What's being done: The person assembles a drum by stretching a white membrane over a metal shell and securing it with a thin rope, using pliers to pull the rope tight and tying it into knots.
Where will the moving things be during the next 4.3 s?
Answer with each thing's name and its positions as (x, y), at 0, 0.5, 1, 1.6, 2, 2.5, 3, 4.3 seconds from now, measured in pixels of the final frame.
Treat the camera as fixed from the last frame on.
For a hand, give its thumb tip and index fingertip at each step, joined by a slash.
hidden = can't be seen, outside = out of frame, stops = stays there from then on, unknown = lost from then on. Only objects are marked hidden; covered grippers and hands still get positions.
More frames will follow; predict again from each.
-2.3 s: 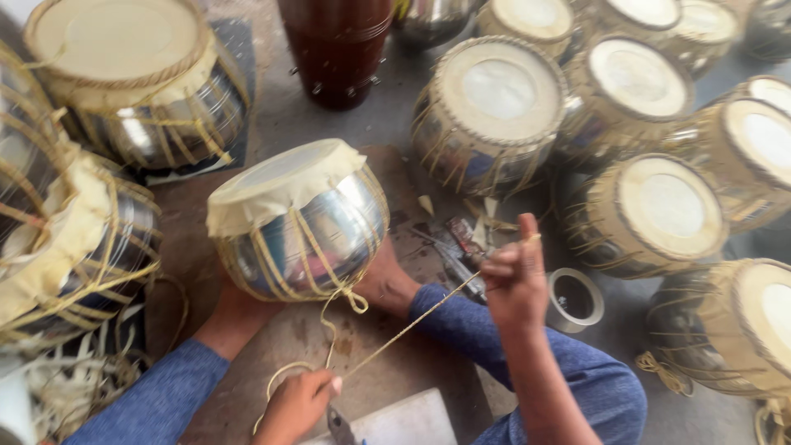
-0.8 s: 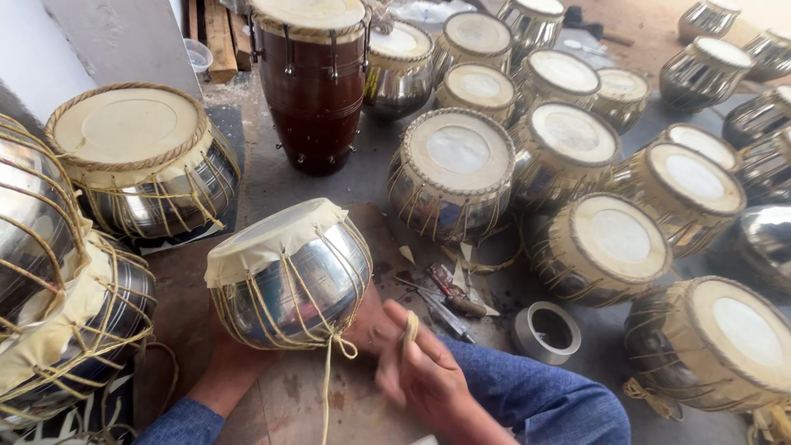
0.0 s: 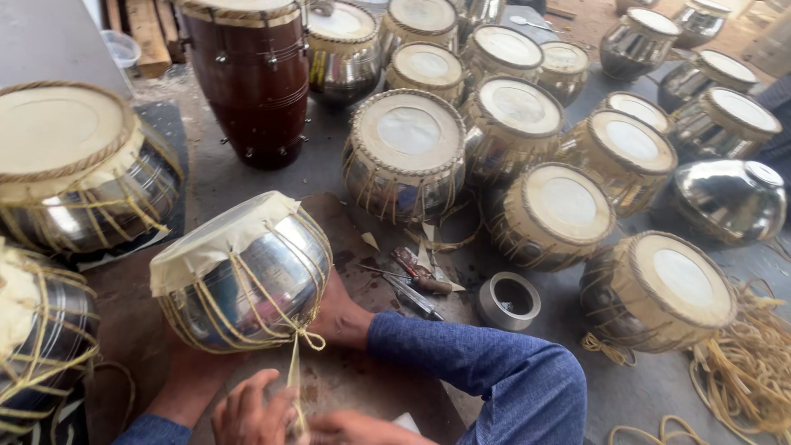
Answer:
thin yellow rope: (297, 377) (303, 367) (298, 367) (292, 389) (307, 380) (313, 384) (324, 402) (303, 344)
left hand: (291, 410)/(284, 393) (335, 374)/(332, 367) (316, 369)/(317, 365) (284, 420)/(277, 422) (334, 442)/(313, 430) outside outside (299, 349)/(307, 337)
right hand: (286, 333)/(287, 279) (271, 329)/(277, 252) (277, 334)/(283, 260) (295, 434)/(266, 396) (324, 420)/(295, 416) (328, 434)/(303, 428) (327, 367)/(306, 369) (312, 337)/(310, 331)

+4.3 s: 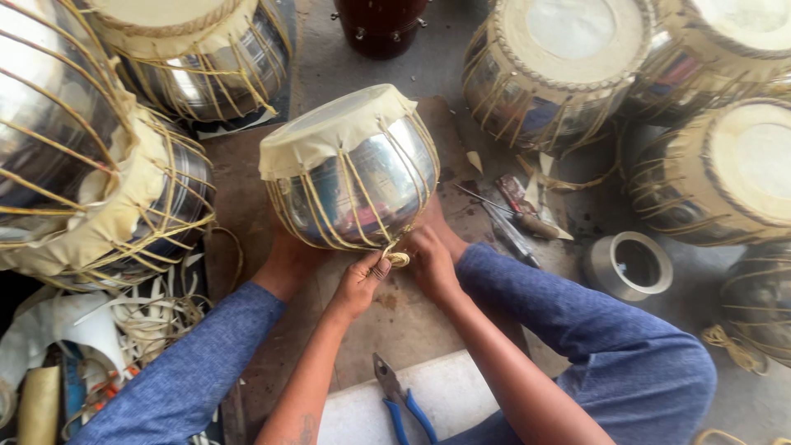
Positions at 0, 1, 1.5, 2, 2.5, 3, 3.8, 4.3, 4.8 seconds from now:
thin yellow rope: (393, 257) (387, 311) (392, 306) (394, 257) (389, 258) (388, 268) (384, 293) (387, 298) (388, 251)
left hand: (389, 261)/(397, 250) (394, 377)/(399, 359) (395, 372)/(407, 361) (395, 263)/(394, 251) (388, 271)/(390, 263) (378, 264)/(384, 270) (383, 332)/(395, 313) (392, 338)/(396, 328) (384, 259)/(380, 247)
right hand: (403, 253)/(403, 246) (415, 360)/(414, 349) (388, 284)/(379, 285) (398, 285)/(396, 281) (405, 270)/(408, 261) (393, 278)/(390, 264) (397, 347)/(401, 337) (377, 270)/(371, 269) (393, 266)/(389, 266)

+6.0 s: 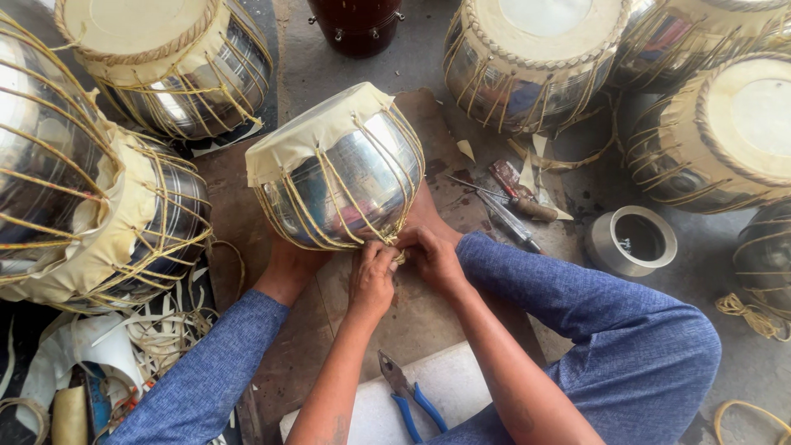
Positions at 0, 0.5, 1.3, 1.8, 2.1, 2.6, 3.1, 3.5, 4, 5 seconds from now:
steel drum with untrimmed white membrane: (336, 169) (336, 169) (336, 169) (336, 169) (336, 169) (336, 169) (347, 159) (336, 159) (342, 154) (344, 160)
thin yellow rope: (394, 251) (396, 252) (397, 265) (393, 261) (395, 259) (381, 244) (354, 220) (347, 221) (354, 215) (373, 226)
left hand: (395, 263)/(397, 252) (393, 260)/(391, 259) (387, 264)/(393, 256) (391, 284)/(391, 284) (396, 289)/(397, 283) (372, 265)/(370, 245) (358, 234)/(344, 230) (346, 232)/(341, 223) (345, 220)/(340, 220) (355, 235)/(351, 226)
right hand: (409, 252)/(404, 239) (404, 246)/(407, 252) (407, 280)/(400, 268) (380, 251)/(379, 258) (386, 246)/(383, 254) (402, 233)/(401, 228) (370, 237)/(375, 232) (359, 233)/(364, 226) (359, 228)/(371, 216) (380, 229)/(390, 225)

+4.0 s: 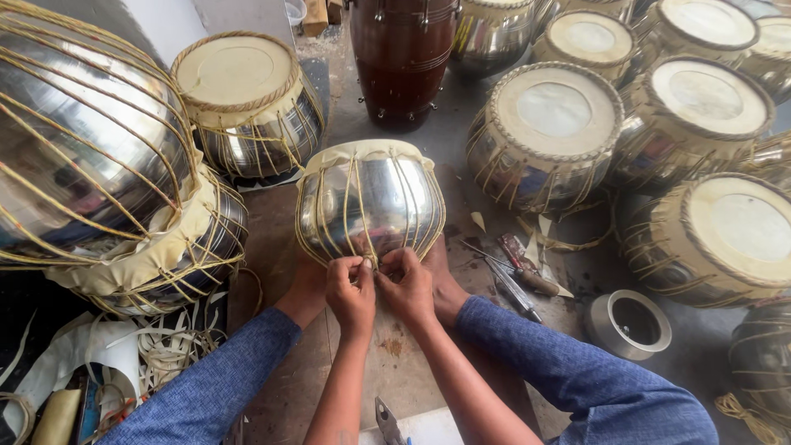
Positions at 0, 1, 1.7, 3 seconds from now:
thin yellow rope: (372, 261) (389, 273) (400, 283) (390, 285)
blue-handled pliers: (392, 430) (392, 430) (392, 430) (415, 425)
left hand: (366, 263)/(361, 262) (374, 278)/(371, 269) (391, 285)/(385, 273) (360, 161)/(336, 157)
right hand: (377, 272)/(389, 262) (396, 275)/(406, 272) (406, 285)/(413, 284) (387, 413)/(389, 393)

